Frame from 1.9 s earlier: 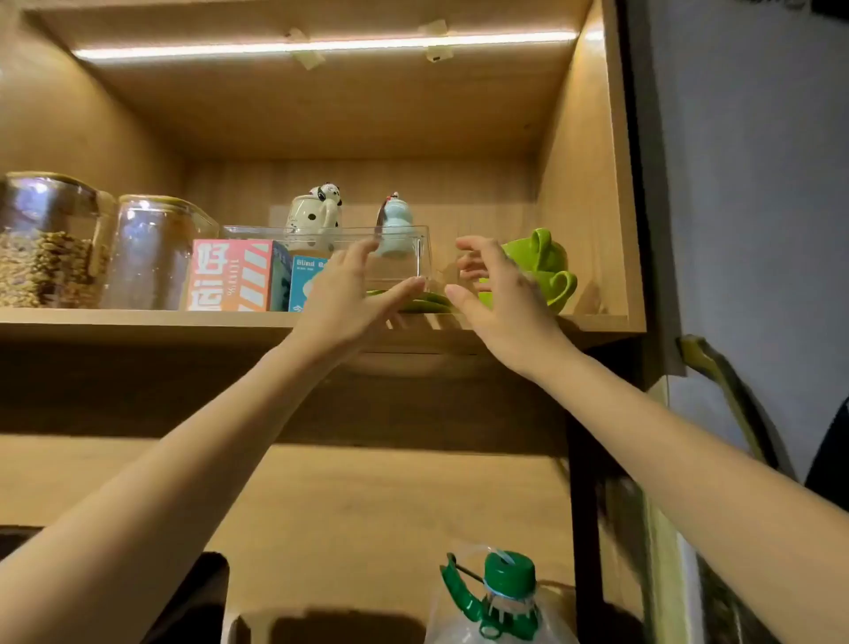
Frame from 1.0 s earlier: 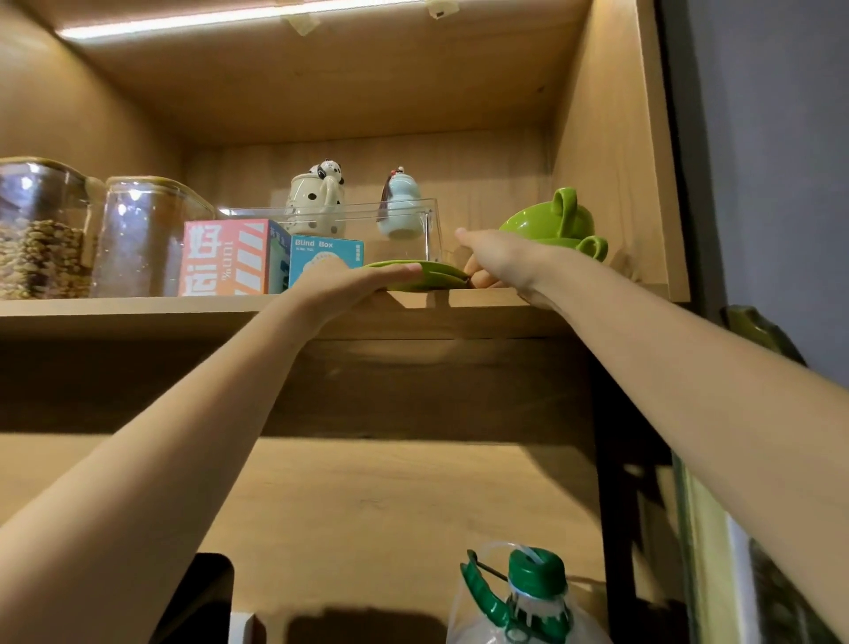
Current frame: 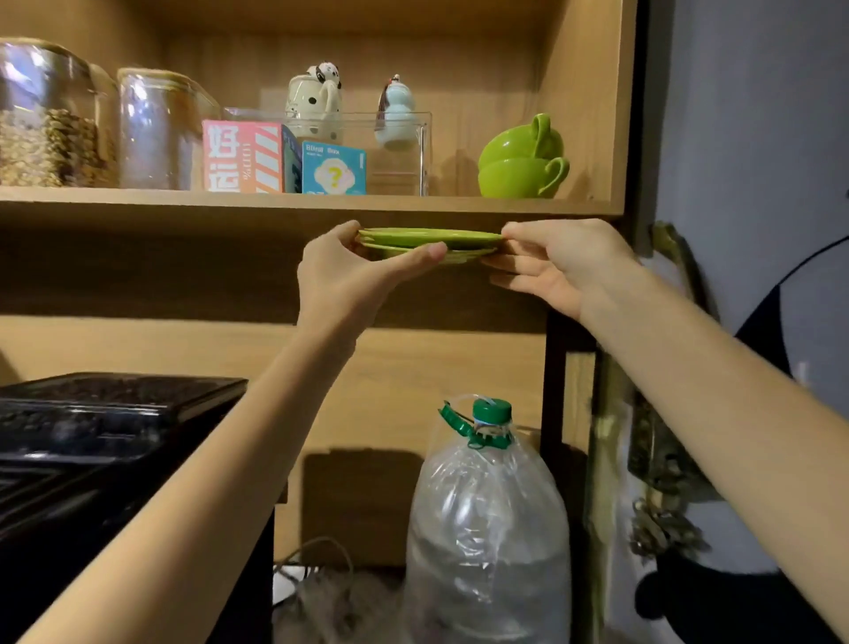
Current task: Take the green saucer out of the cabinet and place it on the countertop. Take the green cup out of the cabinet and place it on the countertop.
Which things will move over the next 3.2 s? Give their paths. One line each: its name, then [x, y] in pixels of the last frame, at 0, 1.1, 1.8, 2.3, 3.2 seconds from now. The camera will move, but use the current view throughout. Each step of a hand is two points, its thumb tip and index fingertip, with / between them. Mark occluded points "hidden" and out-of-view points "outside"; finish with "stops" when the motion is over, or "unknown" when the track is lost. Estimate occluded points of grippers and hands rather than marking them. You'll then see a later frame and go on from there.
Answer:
green saucer: [430, 236] outside outside outside outside
left hand: [459, 250]/[392, 227] outside outside outside outside
right hand: [500, 236]/[496, 230] outside outside outside outside

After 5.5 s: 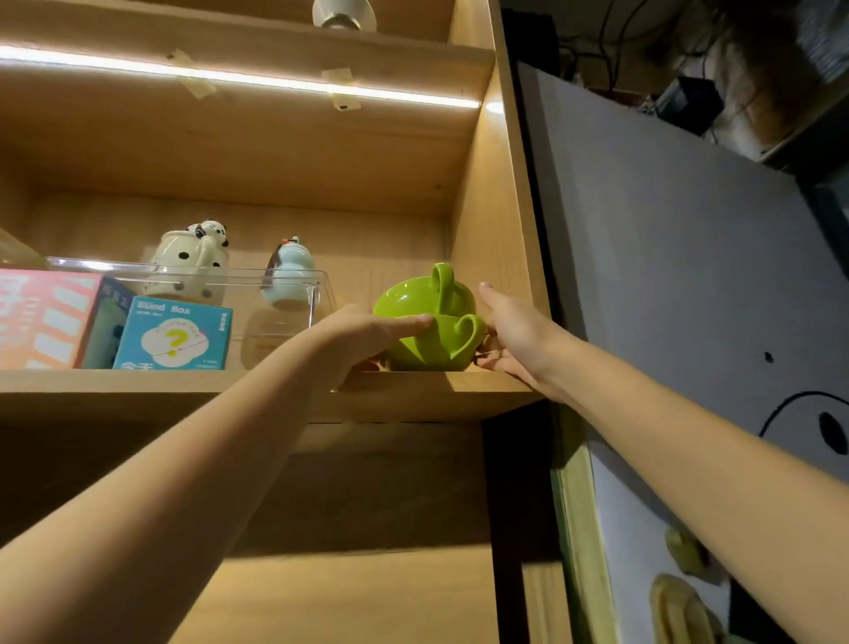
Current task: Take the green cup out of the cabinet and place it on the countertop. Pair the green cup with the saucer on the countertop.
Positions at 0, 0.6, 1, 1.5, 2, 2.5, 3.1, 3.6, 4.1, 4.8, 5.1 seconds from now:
green cup: [424, 299] [416, 260] [431, 377] outside hidden hidden hidden hidden hidden hidden hidden
green cup: [432, 343] [423, 320] [444, 517] hidden hidden hidden hidden hidden hidden hidden hidden
left hand: [441, 316]/[395, 345] [427, 289]/[387, 310] [466, 442]/[397, 451] unknown
right hand: [475, 280]/[460, 311] [498, 229]/[464, 285] [565, 354]/[501, 414] outside unknown

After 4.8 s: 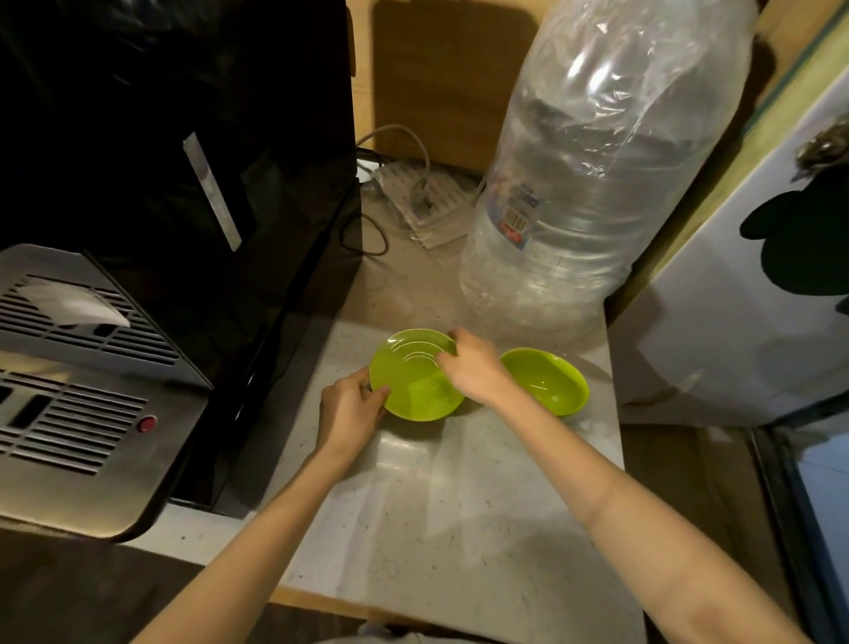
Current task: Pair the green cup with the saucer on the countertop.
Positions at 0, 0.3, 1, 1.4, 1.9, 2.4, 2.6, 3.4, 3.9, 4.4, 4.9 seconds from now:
green saucer: [417, 374] [402, 419] [390, 483] [392, 481] [400, 486] stops
green cup: [545, 381] [545, 381] [545, 381] [545, 381] [545, 381] [541, 383] [530, 361] [424, 358] [427, 362] [430, 376] [430, 376]
green cup: [540, 420] [540, 420] [540, 420] [540, 420] [540, 420] [540, 420] [540, 420] [540, 420] [540, 420] [540, 420] [544, 396]
left hand: [386, 384]/[388, 372] [361, 414]/[363, 394] [352, 473]/[356, 448] [362, 459]/[344, 464] [511, 382]/[506, 370] [512, 392]/[517, 376] [499, 370]/[496, 345] [398, 377]/[379, 344] [397, 370]/[371, 343] [519, 418]/[501, 408] [516, 414]/[518, 400]
right hand: [440, 350]/[446, 343] [441, 400]/[447, 375] [431, 473]/[432, 449] [449, 461]/[447, 441] [594, 392]/[595, 405] [574, 401]/[576, 410] [565, 378]/[572, 378] [456, 370]/[456, 367] [462, 370]/[464, 370] [579, 376]/[576, 371] [561, 420]/[559, 402]

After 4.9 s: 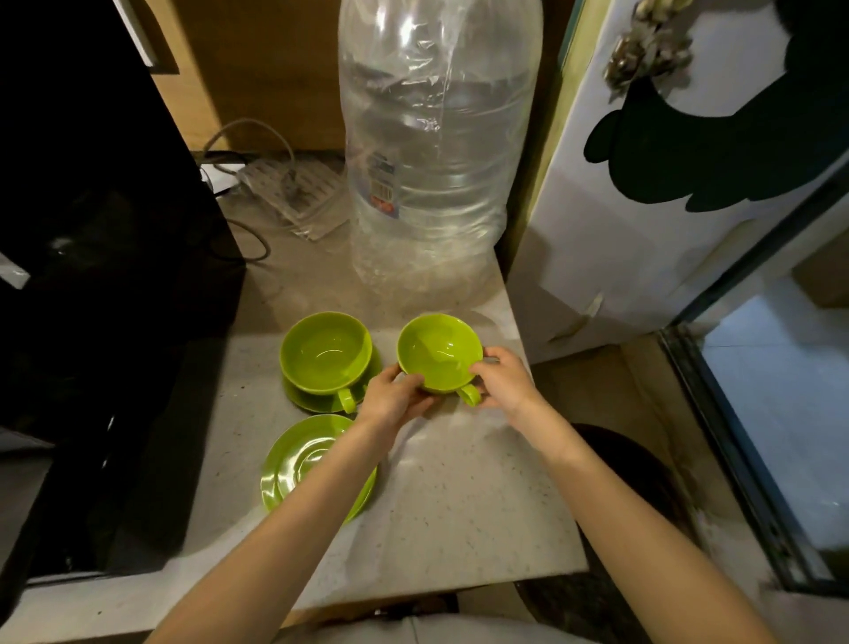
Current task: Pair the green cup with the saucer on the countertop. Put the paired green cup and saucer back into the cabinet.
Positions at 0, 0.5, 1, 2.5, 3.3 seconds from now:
green saucer: [308, 462] [308, 462] [308, 462] [327, 518] [372, 377]
green cup: [439, 352] [396, 361] [296, 469] [311, 469] [367, 302]
left hand: [425, 377]/[428, 364] [376, 388]/[378, 367] [280, 502]/[285, 487] [285, 505]/[275, 500] [316, 348]/[324, 320]
right hand: [471, 370]/[467, 354] [435, 370]/[435, 350] [342, 467]/[345, 441] [374, 469]/[371, 457] [448, 335]/[437, 323]

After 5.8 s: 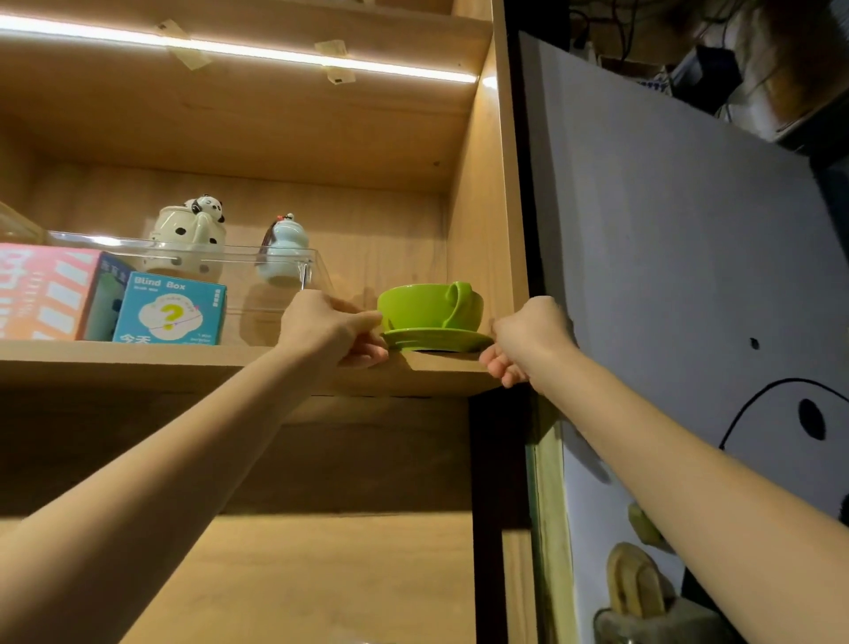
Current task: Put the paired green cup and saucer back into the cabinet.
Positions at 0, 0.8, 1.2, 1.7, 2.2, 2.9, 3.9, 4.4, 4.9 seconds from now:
left hand: [377, 311]/[380, 324] [432, 410]/[410, 324] [420, 447]/[407, 343] [328, 520]/[358, 510] unknown
right hand: [505, 324]/[486, 339] [454, 384]/[462, 319] [447, 407]/[464, 338] [388, 471]/[401, 400] unknown

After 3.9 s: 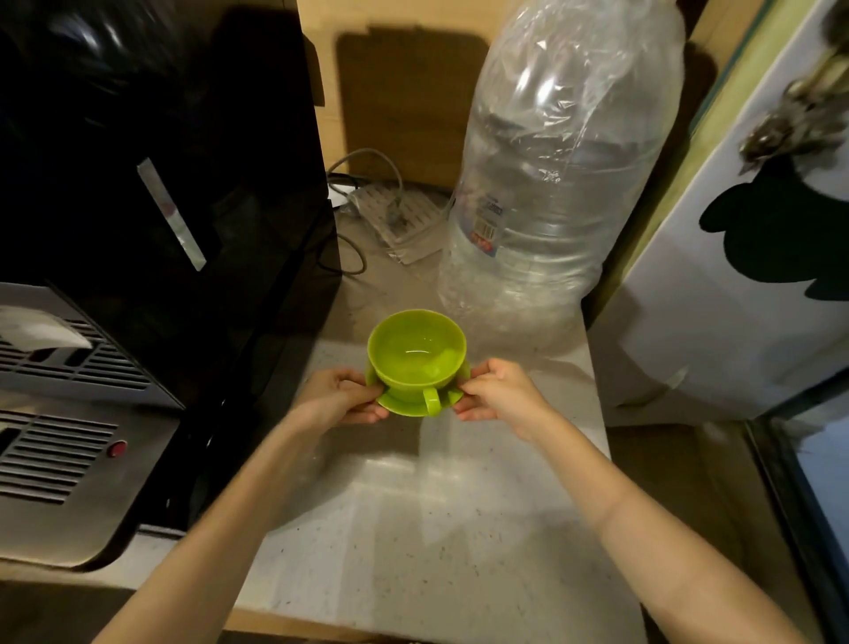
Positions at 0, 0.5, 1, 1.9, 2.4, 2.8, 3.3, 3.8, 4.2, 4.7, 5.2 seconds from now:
green saucer: [415, 402] [458, 228] outside hidden hidden hidden hidden hidden hidden hidden hidden
green cup: [417, 351] [475, 142] outside hidden hidden hidden hidden hidden hidden hidden hidden
left hand: [385, 389]/[384, 389] [406, 193]/[418, 201] outside unknown
right hand: [462, 389]/[467, 380] [533, 211]/[538, 210] outside unknown

